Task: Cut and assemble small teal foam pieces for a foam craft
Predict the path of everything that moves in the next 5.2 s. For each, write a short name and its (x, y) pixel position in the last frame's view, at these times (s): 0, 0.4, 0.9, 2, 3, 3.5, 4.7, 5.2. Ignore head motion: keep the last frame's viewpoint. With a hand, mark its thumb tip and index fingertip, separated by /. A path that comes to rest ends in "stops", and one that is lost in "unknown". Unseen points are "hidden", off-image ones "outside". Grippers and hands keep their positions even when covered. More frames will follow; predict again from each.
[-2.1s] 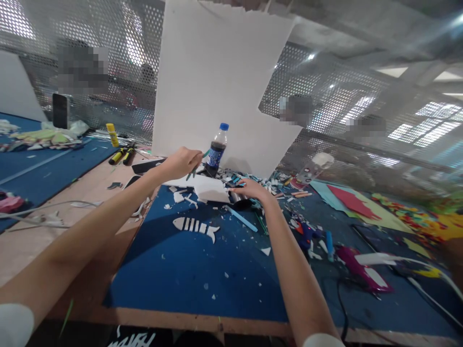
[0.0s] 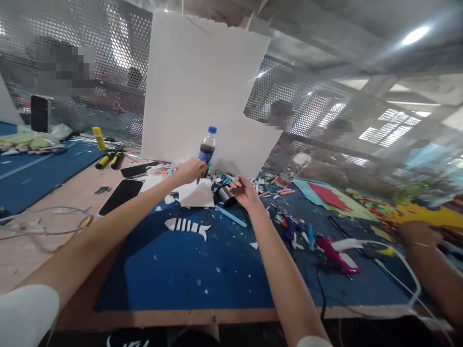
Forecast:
teal foam strips: (202, 171) (220, 183) (214, 159) (214, 175) (211, 172) (214, 173) (217, 171) (222, 184)
left hand: (205, 167)/(202, 175) (216, 184)/(211, 189) (212, 159)/(213, 167) (217, 175)/(217, 171) (211, 169)/(212, 167) (215, 174)/(219, 169) (217, 172)/(217, 173) (221, 181)/(218, 183)
right hand: (240, 172)/(234, 182) (231, 169)/(218, 171) (218, 175)/(216, 187) (229, 169)/(224, 178) (226, 171)/(227, 178) (221, 173)/(223, 179) (221, 174)/(228, 180) (218, 182)/(223, 179)

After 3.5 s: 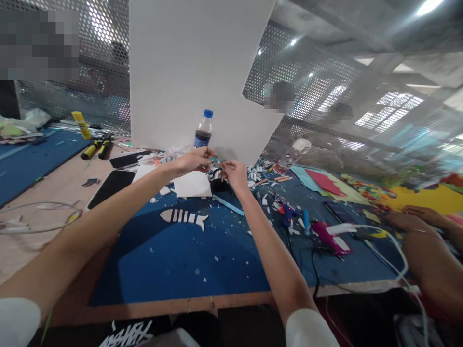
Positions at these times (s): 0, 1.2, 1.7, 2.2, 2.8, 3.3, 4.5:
teal foam strips: (211, 162) (214, 160) (219, 173) (213, 159) (205, 137) (213, 169) (211, 133)
left hand: (212, 163)/(216, 157) (214, 160)/(215, 162) (218, 169)/(215, 172) (213, 158)/(209, 166) (209, 135)/(209, 146) (220, 167)/(217, 173) (211, 134)/(206, 147)
right hand: (219, 162)/(221, 168) (219, 162)/(226, 168) (215, 171)/(221, 168) unknown

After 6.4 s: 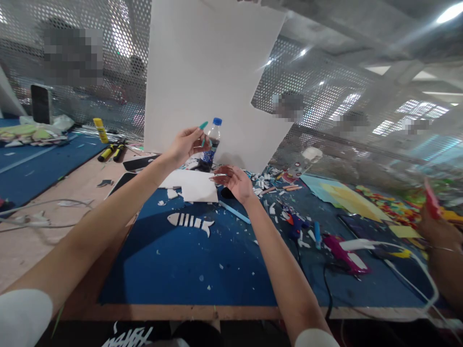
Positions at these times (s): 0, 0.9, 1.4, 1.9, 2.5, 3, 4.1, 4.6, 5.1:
teal foam strips: (203, 129) (223, 150) (228, 163) (226, 162) (225, 161) (225, 162) (214, 152) (216, 176) (215, 151)
left hand: (203, 126)/(201, 139) (225, 149)/(221, 162) (227, 161)/(235, 157) (223, 160)/(228, 168) (222, 159)/(230, 166) (224, 162)/(228, 163) (214, 157)/(216, 162) (213, 175)/(216, 163) (221, 148)/(208, 159)
right hand: (232, 167)/(224, 168) (236, 156)/(221, 167) (230, 158)/(227, 184) (229, 160)/(227, 186) (229, 158)/(227, 185) (226, 160)/(225, 185) (222, 163)/(223, 185) (225, 160)/(230, 176) (241, 156)/(225, 168)

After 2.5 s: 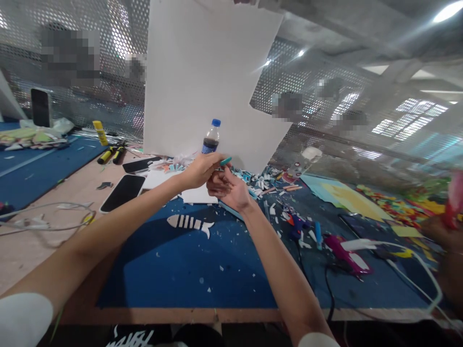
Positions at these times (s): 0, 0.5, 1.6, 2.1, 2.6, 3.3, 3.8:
teal foam strips: (224, 162) (224, 163) (213, 153) (216, 178) (213, 152) (195, 133) (182, 125)
left hand: (221, 160)/(229, 166) (222, 163)/(227, 164) (213, 158)/(215, 163) (212, 176)/(216, 164) (219, 149)/(207, 160) (199, 130)/(196, 137) (185, 121)/(184, 128)
right hand: (228, 159)/(226, 186) (225, 161)/(224, 186) (220, 164)/(222, 187) (224, 161)/(229, 176) (240, 156)/(224, 169) (220, 174)/(215, 180) (225, 174)/(221, 182)

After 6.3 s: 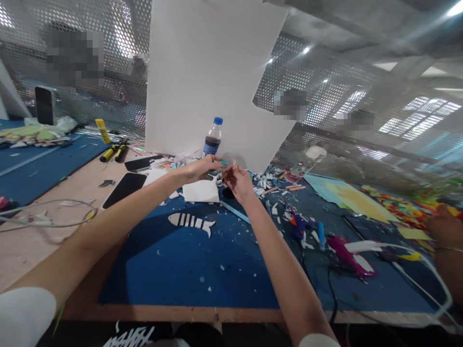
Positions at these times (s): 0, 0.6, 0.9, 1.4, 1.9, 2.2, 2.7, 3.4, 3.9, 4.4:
teal foam strips: (222, 164) (215, 163) (217, 162) (218, 164) (218, 161) (227, 172) (217, 154) (211, 140) (198, 130) (194, 129)
left hand: (223, 164)/(224, 164) (216, 165)/(219, 159) (217, 165)/(219, 159) (217, 164)/(222, 158) (216, 161)/(219, 155) (225, 169)/(218, 169) (215, 155)/(211, 164) (211, 140)/(205, 152) (200, 127)/(198, 139) (195, 122)/(192, 135)
right hand: (232, 161)/(228, 171) (246, 160)/(242, 163) (235, 162)/(236, 169) (225, 167)/(224, 174) (222, 171)/(223, 179) (222, 170)/(225, 175) (234, 163)/(227, 167) (229, 168)/(222, 179) (226, 168)/(225, 180) (226, 172)/(227, 182)

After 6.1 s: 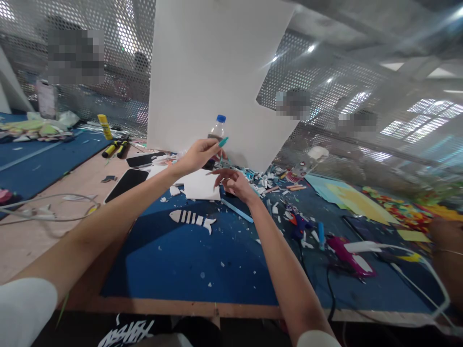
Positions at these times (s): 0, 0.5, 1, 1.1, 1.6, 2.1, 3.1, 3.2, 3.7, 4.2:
teal foam strips: (221, 145) (219, 148) (223, 160) (224, 163) (216, 161) (218, 160) (221, 162) (223, 164) (224, 169) (224, 164)
right hand: (222, 179)/(214, 176) (235, 160)/(226, 171) (236, 158)/(230, 170) (237, 158)/(231, 169) (248, 159)/(242, 161) (234, 161)/(236, 171) (224, 172)/(222, 179) (223, 173)/(224, 181) (230, 176)/(236, 185) (231, 166)/(233, 173)

